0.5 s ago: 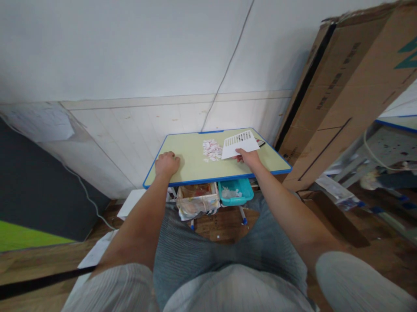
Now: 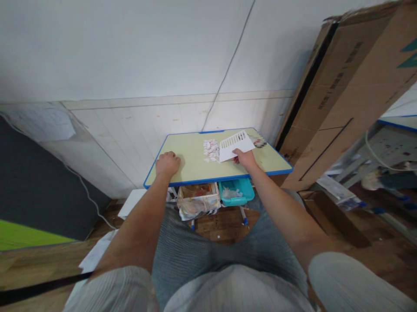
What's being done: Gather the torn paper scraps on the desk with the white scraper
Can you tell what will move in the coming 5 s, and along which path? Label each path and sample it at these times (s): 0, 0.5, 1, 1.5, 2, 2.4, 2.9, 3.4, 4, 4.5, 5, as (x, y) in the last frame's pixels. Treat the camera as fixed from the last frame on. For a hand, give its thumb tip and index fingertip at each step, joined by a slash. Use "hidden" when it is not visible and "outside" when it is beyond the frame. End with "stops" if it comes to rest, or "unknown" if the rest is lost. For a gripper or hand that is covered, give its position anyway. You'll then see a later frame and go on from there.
right hand: (232, 151)/(233, 150) (233, 153)/(235, 153) (233, 153)/(234, 153) (239, 155)/(241, 154) (240, 155)/(241, 151) (228, 151)/(230, 150) (231, 151)/(232, 150) (233, 148)/(234, 147) (233, 150)/(233, 149) (234, 151)/(234, 149) (237, 149)/(237, 147)

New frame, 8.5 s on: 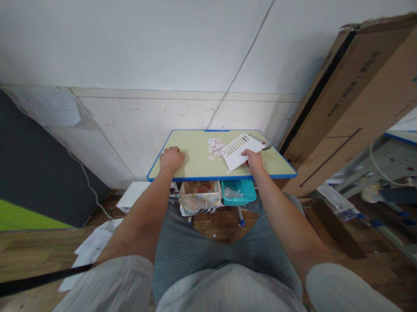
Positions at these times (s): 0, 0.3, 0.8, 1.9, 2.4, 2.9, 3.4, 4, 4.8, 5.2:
white slotted scraper: (242, 151) (241, 152) (240, 152) (242, 148) (243, 149) (242, 151) (248, 144) (246, 144) (247, 143) (245, 146)

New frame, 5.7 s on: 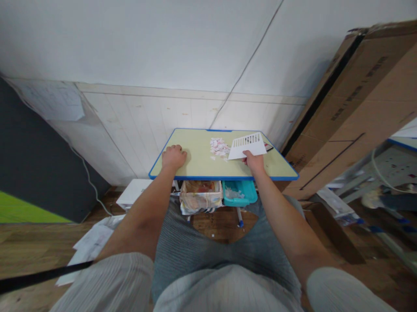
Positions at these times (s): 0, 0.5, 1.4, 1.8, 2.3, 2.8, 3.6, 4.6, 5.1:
white slotted scraper: (248, 146) (246, 147) (241, 153) (243, 154) (243, 153) (243, 155) (248, 147) stops

